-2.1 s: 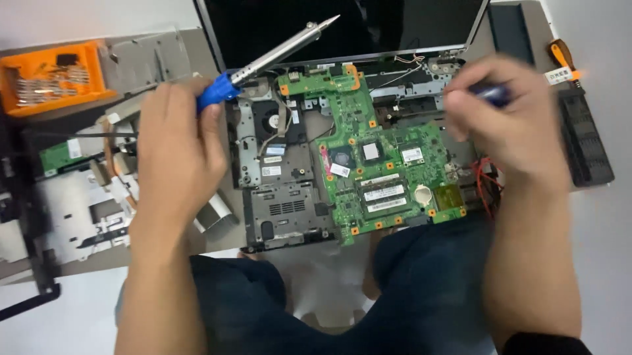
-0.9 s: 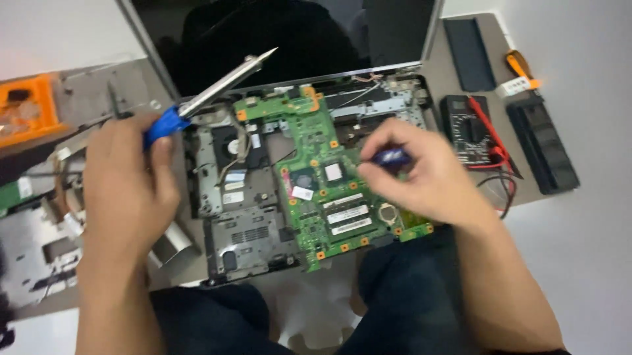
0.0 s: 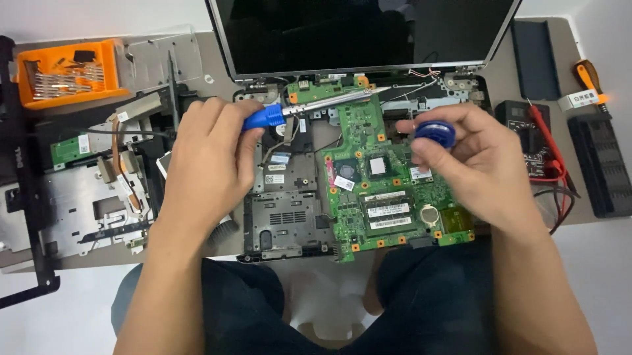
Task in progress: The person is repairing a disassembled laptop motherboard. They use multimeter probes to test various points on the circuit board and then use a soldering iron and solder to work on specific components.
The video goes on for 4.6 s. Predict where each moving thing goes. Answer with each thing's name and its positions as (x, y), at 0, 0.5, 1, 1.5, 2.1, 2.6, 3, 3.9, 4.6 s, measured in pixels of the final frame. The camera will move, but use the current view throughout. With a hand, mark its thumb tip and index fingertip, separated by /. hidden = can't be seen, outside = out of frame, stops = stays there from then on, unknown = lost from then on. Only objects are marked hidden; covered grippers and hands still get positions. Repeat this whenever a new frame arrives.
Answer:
blue-handled soldering iron: (284, 112) (291, 117) (291, 119) (291, 119) (290, 120) (290, 119) (274, 111) (258, 107) (179, 127)
blue spool of solder wire: (433, 133) (425, 138) (428, 139) (428, 137) (428, 137) (428, 138) (455, 130) (477, 127) (467, 141)
left hand: (255, 127)/(258, 105) (264, 130)/(265, 111) (262, 131)/(264, 112) (261, 130)/(263, 112) (263, 131)/(265, 112) (261, 131)/(264, 114) (245, 127)/(246, 108) (229, 124)/(228, 106) (151, 140)/(160, 119)
right hand: (415, 147)/(416, 124) (409, 152)/(409, 127) (410, 150)/(412, 127) (409, 148)/(411, 126) (411, 148)/(411, 127) (412, 150)/(412, 128) (430, 144)/(431, 121) (449, 136)/(443, 121) (438, 141)/(440, 131)

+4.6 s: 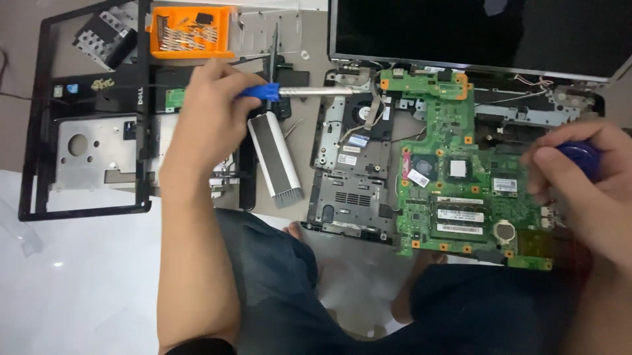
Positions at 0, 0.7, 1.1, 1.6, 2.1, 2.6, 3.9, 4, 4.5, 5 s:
blue-handled soldering iron: (279, 92) (295, 100) (294, 101) (294, 103) (294, 104) (297, 103) (287, 100) (287, 100) (242, 73) (279, 83)
blue spool of solder wire: (578, 159) (577, 161) (578, 161) (578, 161) (580, 160) (583, 160) (566, 178) stops
left hand: (254, 98)/(265, 81) (273, 107)/(279, 93) (271, 108)/(278, 95) (270, 108)/(277, 89) (272, 107)/(283, 95) (276, 108)/(284, 89) (254, 97)/(276, 83) (255, 100)/(275, 86) (210, 82)/(229, 63) (248, 85)/(267, 70)
right hand: (539, 153)/(544, 143) (537, 156)/(542, 146) (538, 156)/(542, 146) (539, 155)/(543, 146) (540, 155)/(542, 146) (544, 155)/(546, 144) (531, 173)/(529, 176) (532, 173)/(533, 180) (529, 173)/(532, 172) (531, 174)/(533, 170)

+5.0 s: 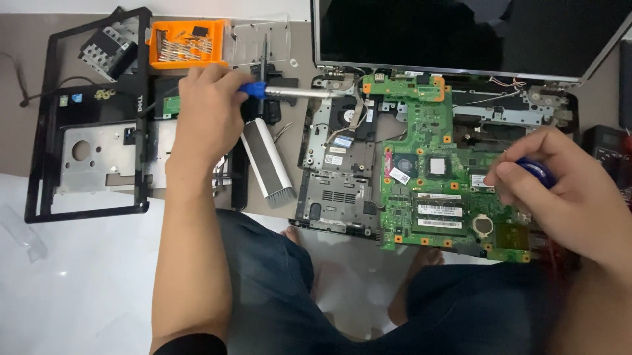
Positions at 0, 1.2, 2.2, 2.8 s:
blue-handled soldering iron: (266, 90) (283, 69) (296, 65) (300, 66)
left hand: (237, 92)/(254, 78) (270, 89)/(259, 80) (286, 85)/(275, 70) (293, 79)/(280, 64)

